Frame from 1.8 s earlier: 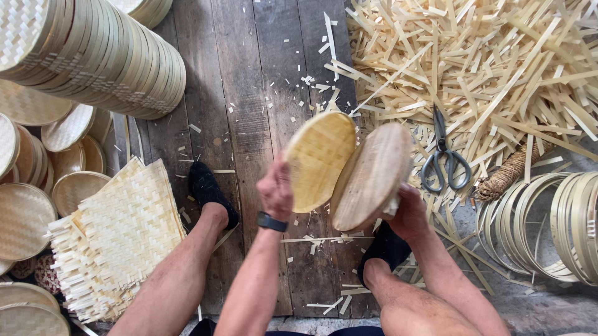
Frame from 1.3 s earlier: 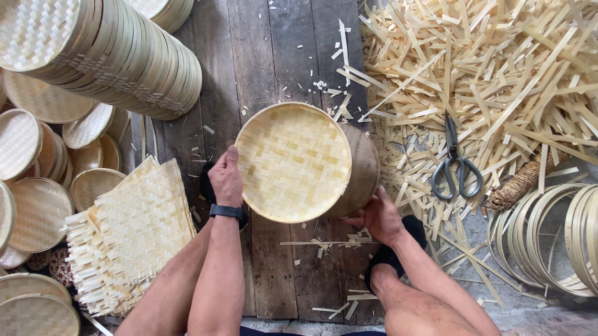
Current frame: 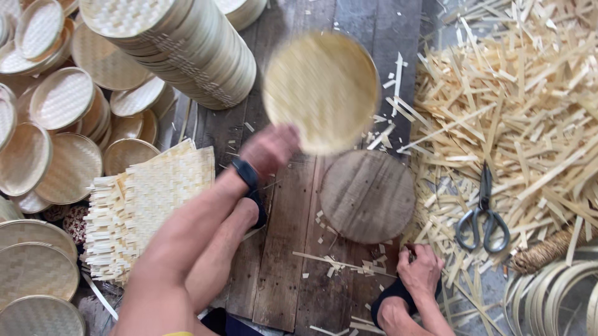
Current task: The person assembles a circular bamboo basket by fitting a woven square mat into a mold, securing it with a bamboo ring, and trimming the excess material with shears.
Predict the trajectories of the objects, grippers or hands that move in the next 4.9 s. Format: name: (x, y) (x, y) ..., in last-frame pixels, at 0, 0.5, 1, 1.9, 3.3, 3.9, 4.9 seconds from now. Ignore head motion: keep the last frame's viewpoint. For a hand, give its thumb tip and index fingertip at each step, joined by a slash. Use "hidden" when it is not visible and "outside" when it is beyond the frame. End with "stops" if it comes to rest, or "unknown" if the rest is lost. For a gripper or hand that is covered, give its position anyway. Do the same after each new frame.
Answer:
round woven bamboo basket: (320, 93) outside outside (163, 26) stops
woven bamboo mat: (168, 201) (168, 201) (168, 201) (165, 205) (144, 210) (380, 195) (373, 191)
left hand: (284, 147)/(294, 133) (133, 20)/(140, 11) (136, 25)/(143, 14) (164, 203)/(167, 205) (160, 214)/(159, 202) (350, 229)/(355, 216) (323, 177)/(311, 170)
right hand: (406, 250)/(407, 245) (403, 249)/(406, 245) (402, 246)/(406, 241) (406, 249)/(410, 245) (411, 247)/(414, 242) (426, 219)/(427, 217) outside

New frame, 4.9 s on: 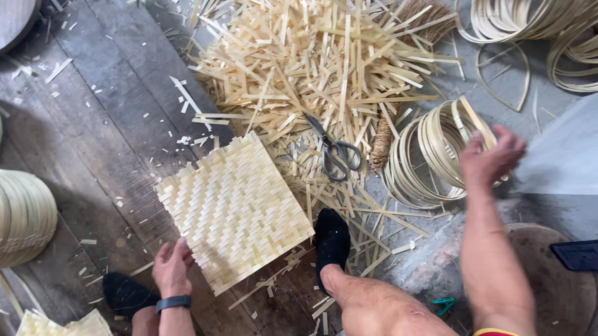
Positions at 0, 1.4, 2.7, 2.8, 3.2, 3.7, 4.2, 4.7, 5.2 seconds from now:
thin bamboo ring: (478, 140) (287, 281) (227, 231) (229, 229) (235, 250) (223, 221) (226, 214) (238, 212) (238, 212)
left hand: (184, 241)/(171, 242) (198, 266)/(215, 261) (130, 241)/(149, 262) (132, 241)/(145, 262) (150, 241)/(159, 265) (145, 241)/(162, 257) (178, 237)/(172, 234) (199, 240)/(190, 235) (201, 242)/(192, 236)
right hand: (474, 134)/(491, 130) (219, 271)/(216, 252) (274, 153)/(296, 180) (275, 151)/(298, 177) (262, 171)/(287, 187) (270, 161)/(278, 184) (264, 185)/(265, 179) (273, 188)/(273, 181) (271, 185)/(274, 180)

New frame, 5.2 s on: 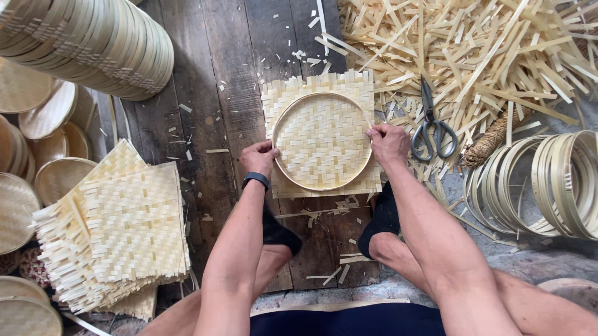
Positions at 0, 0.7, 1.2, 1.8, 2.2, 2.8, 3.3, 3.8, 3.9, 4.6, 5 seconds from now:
woven bamboo mat: (320, 135) (320, 135) (320, 135) (322, 129) (324, 130) (320, 142) (321, 145) (318, 149) (314, 148) (322, 151) (318, 161)
thin bamboo ring: (322, 141) (323, 141) (321, 138) (321, 128) (324, 132) (319, 136) (320, 138) (317, 144) (314, 144) (330, 158) (321, 162)
left hand: (276, 151)/(271, 141) (273, 141)/(269, 140) (273, 122)/(266, 114) (312, 83)/(313, 81) (316, 86)/(318, 81) (315, 83)/(309, 96) (314, 83)/(309, 97) (287, 97)/(289, 110) (286, 99)/(287, 115) (315, 196)/(321, 185) (345, 165)/(289, 151)
right hand: (368, 131)/(372, 127) (368, 133)/(374, 128) (316, 159)/(330, 135) (298, 177)/(296, 150) (298, 176)/(299, 156) (325, 84)/(325, 88) (342, 86)/(345, 108) (341, 90)/(342, 107) (348, 87)/(347, 99) (436, 155)/(439, 152) (421, 160)/(435, 146)

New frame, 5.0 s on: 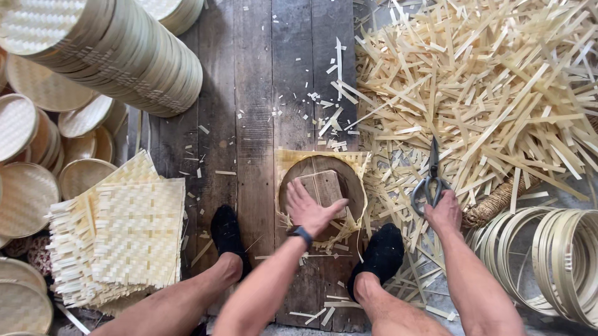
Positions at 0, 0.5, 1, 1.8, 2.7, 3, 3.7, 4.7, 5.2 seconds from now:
woven bamboo mat: (321, 192) (328, 181) (329, 183) (329, 187) (329, 190) (327, 191) (324, 188) stops
thin bamboo ring: (321, 195) (328, 184) (326, 188) (327, 189) (330, 189) (329, 191) (324, 189) stops
dark metal shears: (434, 177) (422, 211) (384, 189) (378, 181) (385, 180) (386, 181) (385, 180) (387, 185) (389, 184)
left hand: (343, 202)/(293, 179) (340, 208)/(334, 158) (346, 208)/(319, 159) (338, 218)/(329, 162) (348, 210)/(322, 159) (339, 216)/(326, 159) (320, 227)/(342, 172) stops
right hand: (427, 207)/(444, 196) (407, 219)/(426, 227) (382, 197)/(405, 193) (380, 193)/(400, 187) (401, 182)/(401, 180) (392, 187)/(411, 188) (400, 181)/(406, 186) (395, 189)/(406, 186) (393, 191)/(411, 188)

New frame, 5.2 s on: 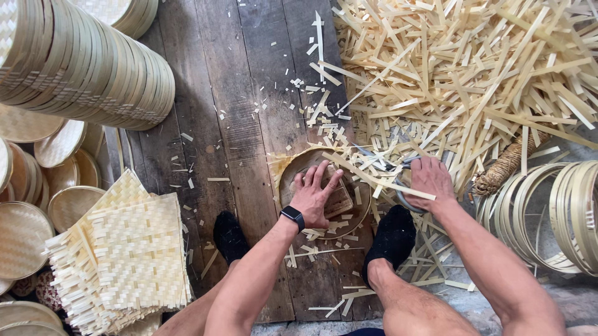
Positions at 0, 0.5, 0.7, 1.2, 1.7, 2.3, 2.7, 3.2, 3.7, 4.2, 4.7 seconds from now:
dark metal shears: (394, 170) (393, 167) (385, 168) (383, 165) (381, 168) (381, 169) (376, 177) (374, 174) (371, 173) (464, 123) (451, 143)
left hand: (326, 225)/(341, 169) (355, 198)/(307, 162) (355, 210)/(328, 162) (340, 223)/(339, 173) (328, 227)/(345, 179) (348, 214)/(333, 171) (348, 215)/(333, 171) (345, 225)/(346, 178) (337, 233)/(355, 192) (344, 199)/(339, 163) (328, 152)/(324, 144)
right hand: (400, 178)/(418, 170) (399, 171)/(413, 169) (387, 173)/(403, 164) (403, 168)/(404, 165) (393, 171)/(396, 165) (404, 169)/(412, 171) (381, 187)/(401, 174) (388, 185)/(404, 183) (393, 183)/(399, 172) (442, 137)/(481, 142) (382, 166)/(390, 170)

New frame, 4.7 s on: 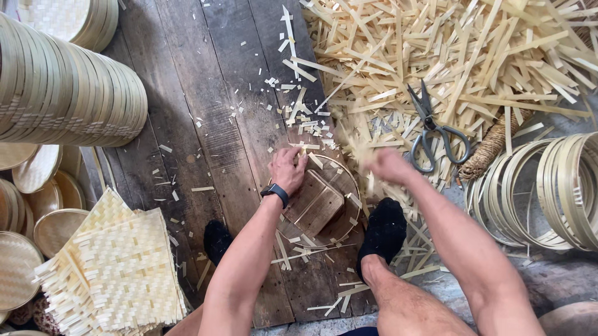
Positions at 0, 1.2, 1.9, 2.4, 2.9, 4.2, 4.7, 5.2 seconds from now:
round wooden mold: (316, 201) (313, 210) (308, 195) (311, 190) (315, 181) (327, 190) hidden hidden
woven bamboo mat: hidden hidden hidden hidden (299, 170) (266, 187) (302, 192) (295, 181)
thin bamboo ring: (314, 201) (314, 210) (308, 195) (311, 190) (304, 174) (266, 187) (302, 192) (295, 181)
left hand: (305, 156)/(301, 148) (274, 193)/(274, 191) (274, 213)/(279, 216) (293, 224)/(295, 222) (279, 215)/(274, 189) (204, 181)/(206, 178) (234, 170)/(234, 167) (313, 235)/(324, 216)
right hand: (360, 165)/(369, 168) (354, 201)/(357, 194) (349, 207)/(350, 211) (349, 208)/(349, 206) (318, 213)/(355, 153) (356, 193)/(328, 195) (349, 204)/(352, 196) (353, 210)/(352, 214)

